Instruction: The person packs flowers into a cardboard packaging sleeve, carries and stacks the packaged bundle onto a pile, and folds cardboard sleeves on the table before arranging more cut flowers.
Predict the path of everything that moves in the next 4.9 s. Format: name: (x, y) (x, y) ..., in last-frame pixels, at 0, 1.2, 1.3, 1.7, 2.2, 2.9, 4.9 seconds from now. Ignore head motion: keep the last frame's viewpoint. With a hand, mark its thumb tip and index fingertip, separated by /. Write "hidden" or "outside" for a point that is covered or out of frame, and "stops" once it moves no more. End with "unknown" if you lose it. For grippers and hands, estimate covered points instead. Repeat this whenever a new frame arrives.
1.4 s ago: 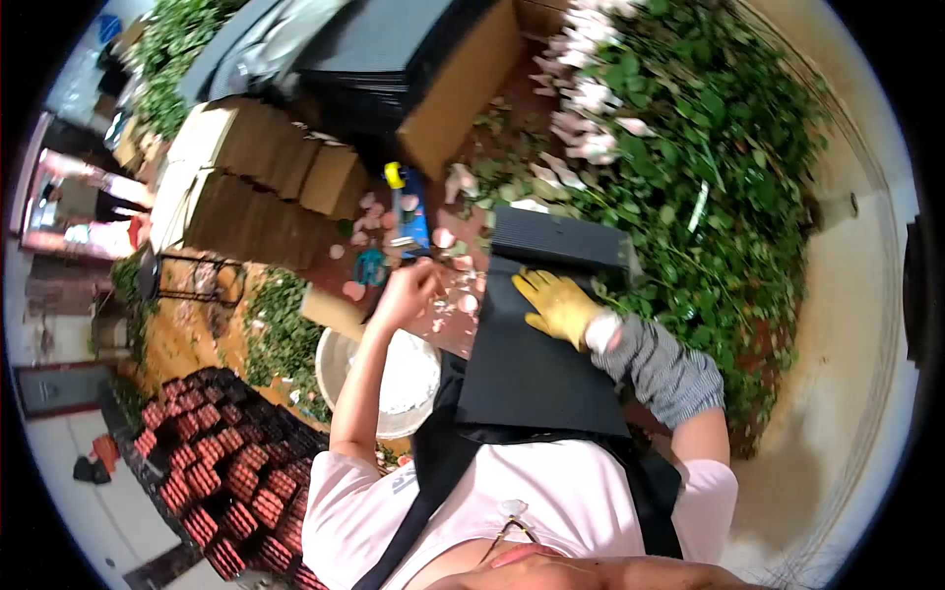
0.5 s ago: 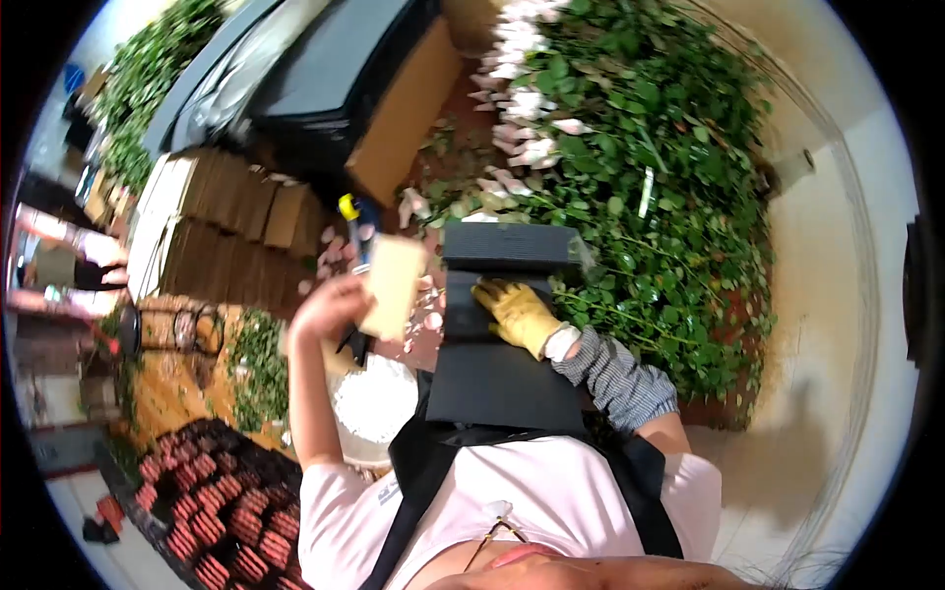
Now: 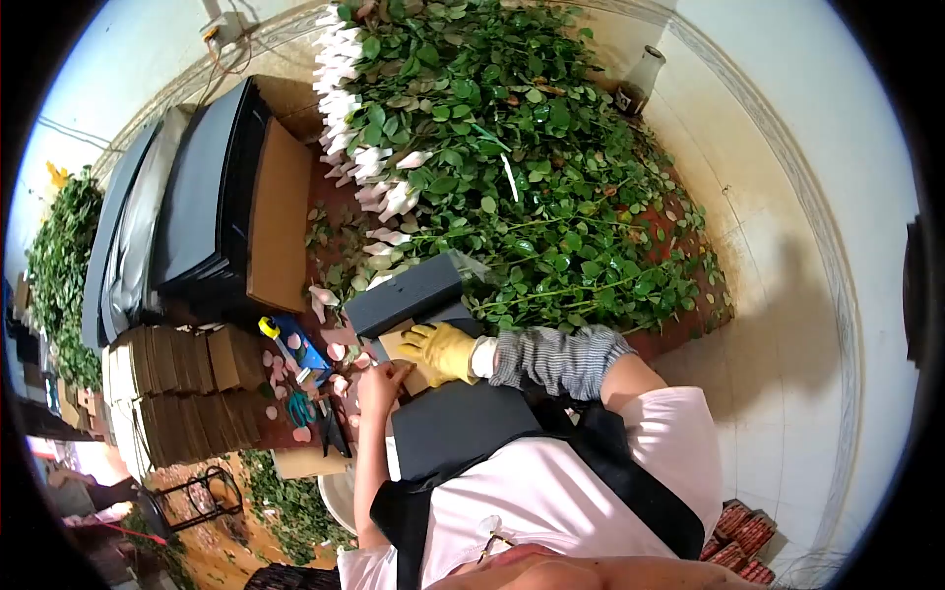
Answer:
bunch of leafy roses: (450, 52) (450, 52) (450, 52) (460, 59) (467, 124) (487, 135) (460, 130)
left hand: (406, 368)/(394, 375) (433, 399)/(430, 377) stops
right hand: (435, 381)/(405, 346) (407, 57)/(418, 17) (430, 45)/(436, 9) (460, 78)/(455, 70) (467, 159)/(456, 132) (488, 152)/(475, 131) (490, 181)/(480, 177)

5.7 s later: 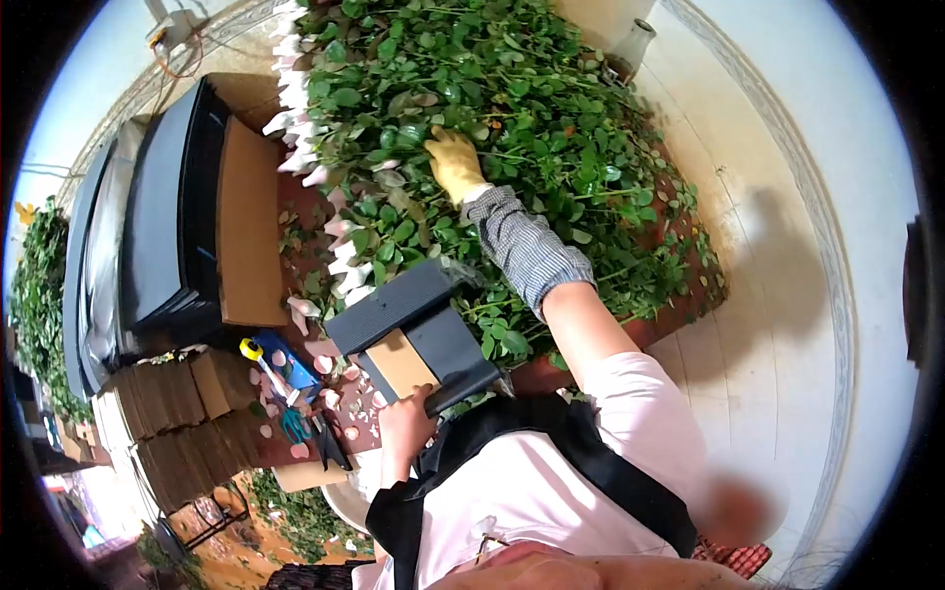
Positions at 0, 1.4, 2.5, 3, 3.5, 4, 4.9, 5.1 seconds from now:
long-stemmed pale pink rose: (443, 145) (514, 342) stops
long-stemmed pale pink rose: hidden (490, 200) (491, 214) (446, 192) (512, 315) (511, 331) stops
long-stemmed pale pink rose: hidden hidden hidden hidden (480, 222) (480, 222) (507, 311) (517, 314)
left hand: (430, 413)/(429, 389) (426, 397)/(427, 373) (427, 401)/(417, 386) (427, 400)/(416, 386) (422, 397)/(418, 392) (416, 390)/(415, 370) stops
right hand: (434, 160)/(429, 146) (527, 213)/(528, 207) (537, 216)/(531, 189) (461, 191)/(456, 183) (521, 316)/(508, 317) (488, 228)/(478, 196) (536, 308)/(520, 299) (542, 321)/(527, 312)

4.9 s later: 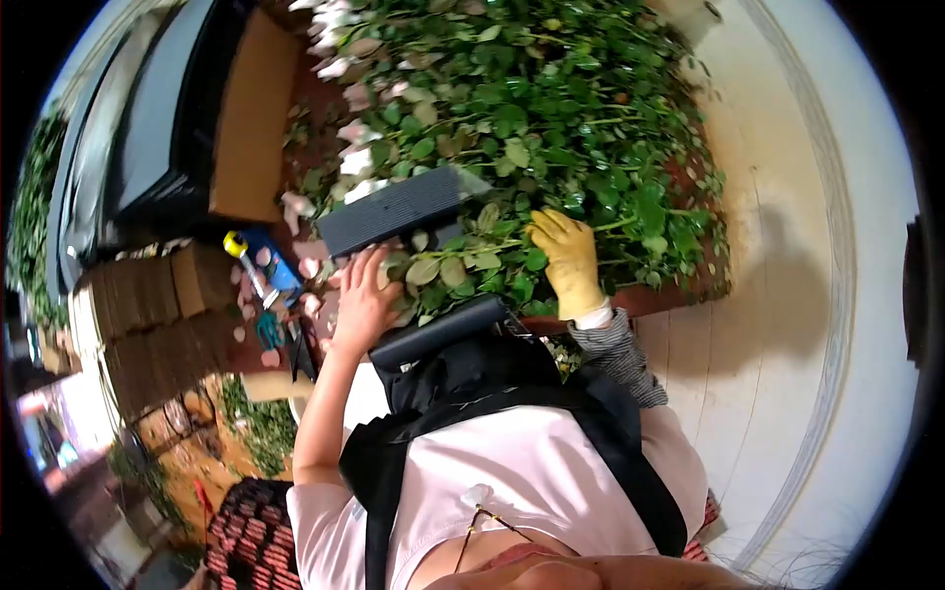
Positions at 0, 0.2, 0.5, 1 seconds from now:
long-stemmed pale pink rose: hidden (506, 146) (506, 146) (537, 115)
right hand: (548, 244)/(533, 230) (548, 260)/(535, 247) (519, 170)/(515, 144) (520, 117)/(519, 112)

